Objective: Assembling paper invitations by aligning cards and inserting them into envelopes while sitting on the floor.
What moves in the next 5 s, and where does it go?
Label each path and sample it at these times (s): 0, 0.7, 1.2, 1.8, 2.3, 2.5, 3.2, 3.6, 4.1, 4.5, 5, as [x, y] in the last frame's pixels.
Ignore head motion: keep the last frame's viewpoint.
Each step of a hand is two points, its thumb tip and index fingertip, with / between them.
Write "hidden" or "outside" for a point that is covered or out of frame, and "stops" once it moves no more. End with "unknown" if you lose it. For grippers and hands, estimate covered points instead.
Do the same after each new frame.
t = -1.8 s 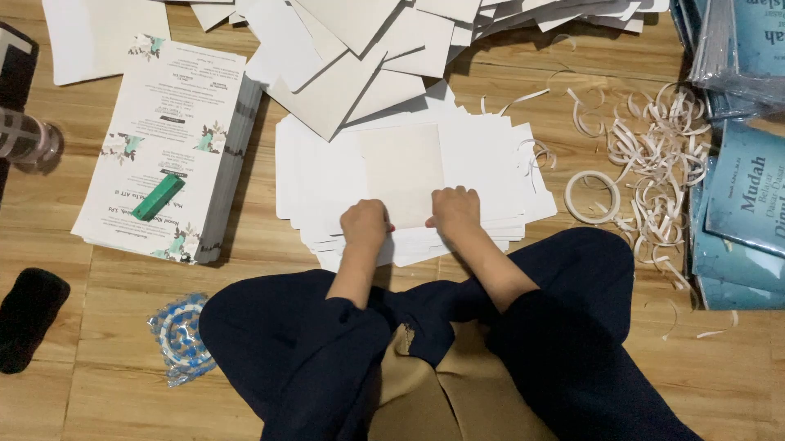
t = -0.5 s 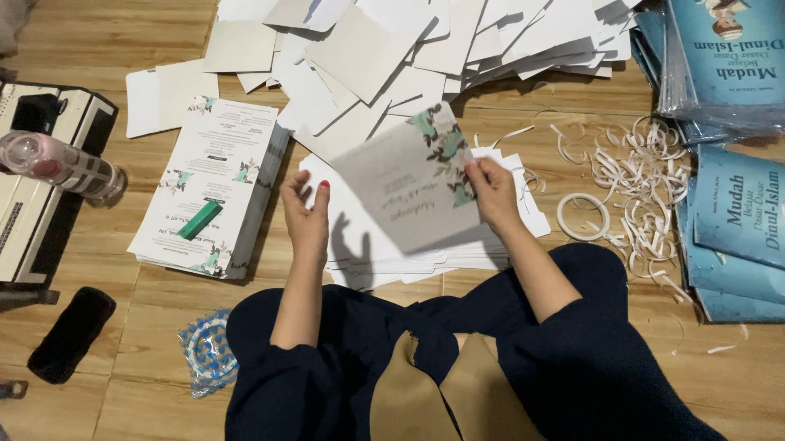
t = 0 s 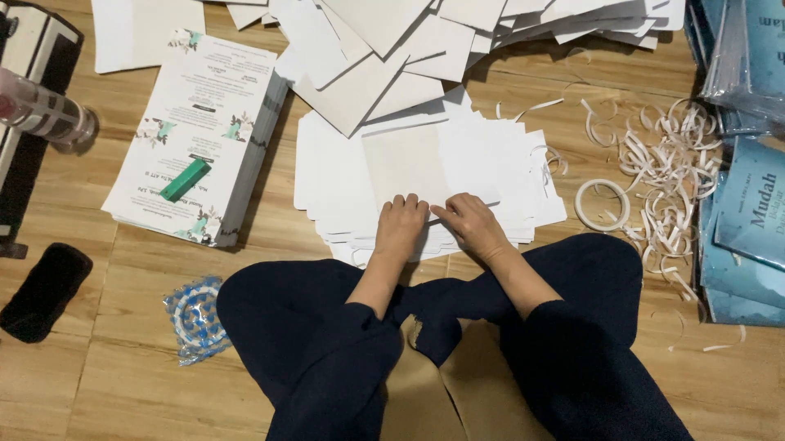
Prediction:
cream floral invitation envelope: [417, 169] [414, 169] [419, 179] [419, 179] [423, 179] [426, 177] [416, 168] [463, 237] [432, 196] [402, 195] [425, 194]
left hand: [415, 215]/[419, 210] [412, 216]/[408, 216] [390, 232]/[382, 228] [387, 230]/[377, 227] [436, 222]/[422, 218] [406, 226]/[391, 223] [376, 217]/[367, 216] [463, 235]/[470, 226] [392, 222]/[398, 216] [360, 218]/[367, 213] [432, 250]/[431, 171]
right hand: [441, 216]/[436, 209] [428, 213]/[430, 213] [451, 216]/[459, 211] [458, 213]/[464, 208] [457, 215]/[469, 210] [464, 215]/[475, 207] [476, 235]/[474, 211] [507, 203]/[502, 184] [440, 218]/[488, 174] [460, 217]/[457, 200] [497, 213]/[504, 190]

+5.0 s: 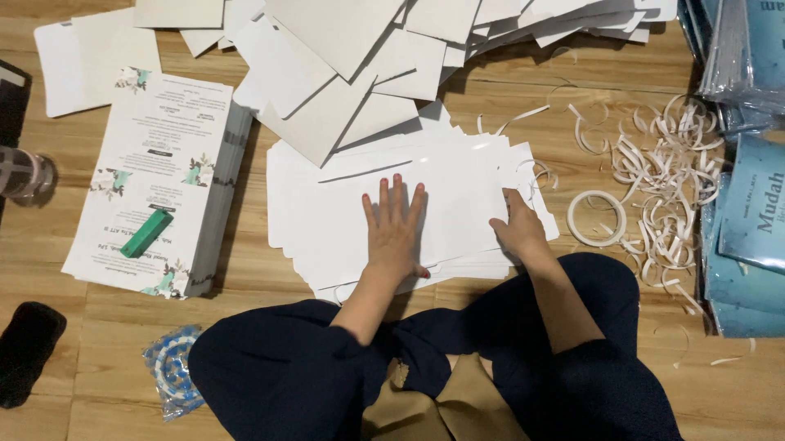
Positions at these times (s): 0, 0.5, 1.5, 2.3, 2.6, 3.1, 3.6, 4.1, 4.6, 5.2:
left hand: [424, 273]/[418, 185] [421, 258]/[414, 176] [425, 258]/[415, 180] [416, 256]/[414, 179] [412, 255]/[415, 180] [415, 256]/[415, 182] [415, 258]/[414, 181] [411, 257]/[413, 179] [408, 258]/[412, 183] [425, 262]/[415, 182]
right hand: [497, 222]/[505, 193] [490, 222]/[498, 185] [444, 255]/[450, 256] [443, 255]/[451, 254] [442, 251]/[446, 253] [439, 256]/[447, 255] [449, 255]/[456, 254] [446, 256]/[453, 255] [445, 261]/[452, 259] [454, 179]/[453, 176]

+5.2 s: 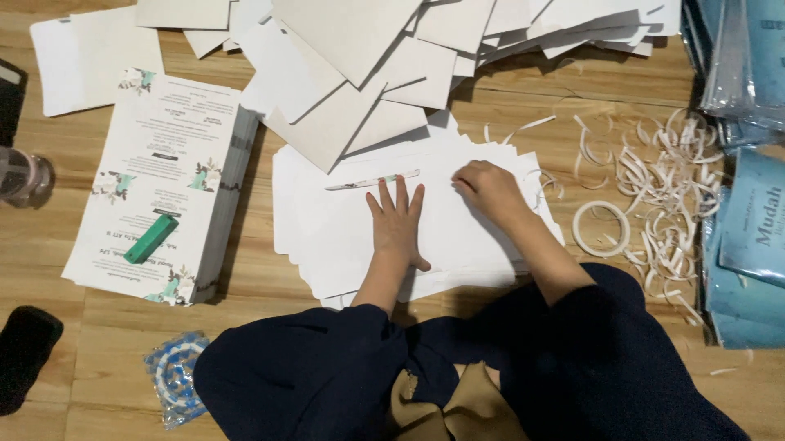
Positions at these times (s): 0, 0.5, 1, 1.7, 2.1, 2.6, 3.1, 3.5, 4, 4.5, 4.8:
cream floral invitation envelope: [423, 222] [421, 222] [423, 224] [423, 224] [428, 224] [427, 225] [424, 223] [425, 221] [426, 223] [427, 228] [397, 227]
white tape backing strip: hidden hidden hidden [424, 185] [455, 175] [498, 157] hidden hidden hidden hidden hidden
left hand: [428, 268]/[418, 186] [428, 269]/[418, 187] [427, 270]/[417, 188] [427, 268]/[416, 187] [426, 270]/[416, 188] [429, 270]/[418, 190] [423, 280]/[415, 194] [423, 278]/[421, 192] [424, 277]/[423, 190] [427, 276]/[426, 189] [396, 253]/[404, 200]
right hand: [458, 183]/[457, 180] [429, 168]/[430, 172] [428, 171]/[429, 176] [428, 173]/[428, 171] [453, 168]/[457, 165] [527, 145]/[530, 141] [516, 206]/[514, 210] [496, 217]/[506, 213] [494, 206]/[498, 209] [495, 193]/[454, 195] [409, 209]/[421, 175]

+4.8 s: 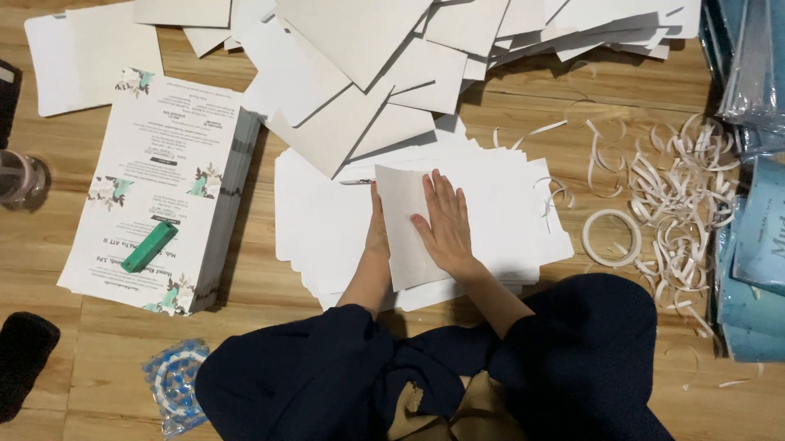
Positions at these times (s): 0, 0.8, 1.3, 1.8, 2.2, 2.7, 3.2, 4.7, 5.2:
cream floral invitation envelope: [399, 229] [378, 226] [377, 226] [368, 224] [372, 242] [377, 248] [380, 235] [394, 271] [400, 131]
left hand: [397, 255]/[405, 202] [369, 281]/[361, 200] [370, 283]/[355, 192] [359, 274]/[358, 185] [354, 261]/[371, 191] [341, 262]/[367, 195] [357, 260]/[368, 188] [421, 350]/[377, 303] [421, 344]/[387, 336]
right hand: [413, 212]/[425, 177] [397, 253]/[408, 197] [366, 261]/[366, 203] [357, 250]/[362, 196] [374, 328]/[369, 273] [427, 327]/[453, 279] [435, 200]/[451, 206] [446, 274]/[457, 258] [500, 200]/[489, 167]

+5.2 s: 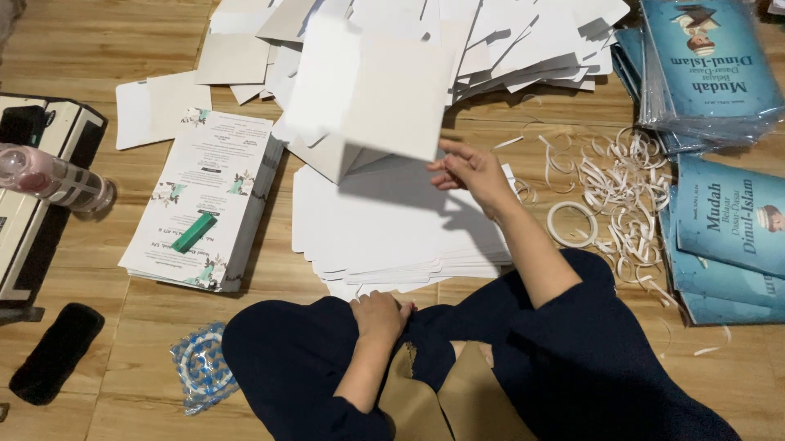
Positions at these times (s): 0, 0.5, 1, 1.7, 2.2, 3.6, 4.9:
cream floral invitation envelope: [374, 88] [382, 52] stops
cream floral invitation envelope: [399, 214] [399, 214] [405, 207] [397, 198] [397, 201] [396, 205] [404, 206]
left hand: [412, 306]/[385, 306] [397, 264]/[384, 243] [415, 242]/[413, 239] [406, 206]/[411, 214] [409, 220]/[410, 219] [405, 229]/[411, 224] [398, 225]/[397, 223]
right hand: [449, 158]/[442, 143] [480, 230]/[499, 225] [494, 227]/[492, 225] [423, 219]/[431, 215] [418, 217]/[416, 202] [406, 202]/[418, 191] [463, 226]/[470, 220]

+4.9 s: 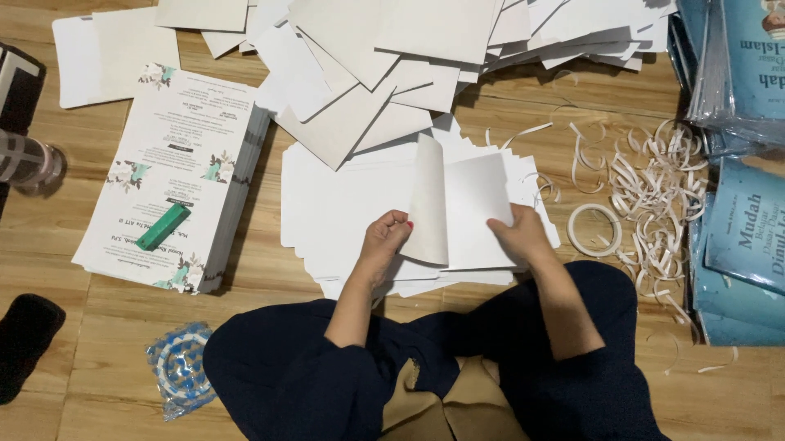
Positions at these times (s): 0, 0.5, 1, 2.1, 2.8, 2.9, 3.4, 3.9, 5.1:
cream floral invitation envelope: [423, 211] [403, 232] [404, 232] [396, 220] [391, 213] [392, 213] [391, 216] stops
left hand: [411, 227]/[410, 223] [403, 268]/[398, 269] [401, 256]/[396, 261] [385, 238]/[379, 246] [375, 225]/[369, 232] [374, 226]/[369, 233] [376, 230]/[369, 238] [374, 234]/[368, 241] [423, 262]/[437, 211]
right hand: [487, 227]/[495, 216] [429, 220]/[438, 182] [430, 222]/[440, 190] [433, 239]/[426, 201] [428, 254]/[429, 199] [428, 256]/[429, 199] [427, 254]/[428, 195] [446, 305]/[433, 246] [449, 169]/[459, 172]

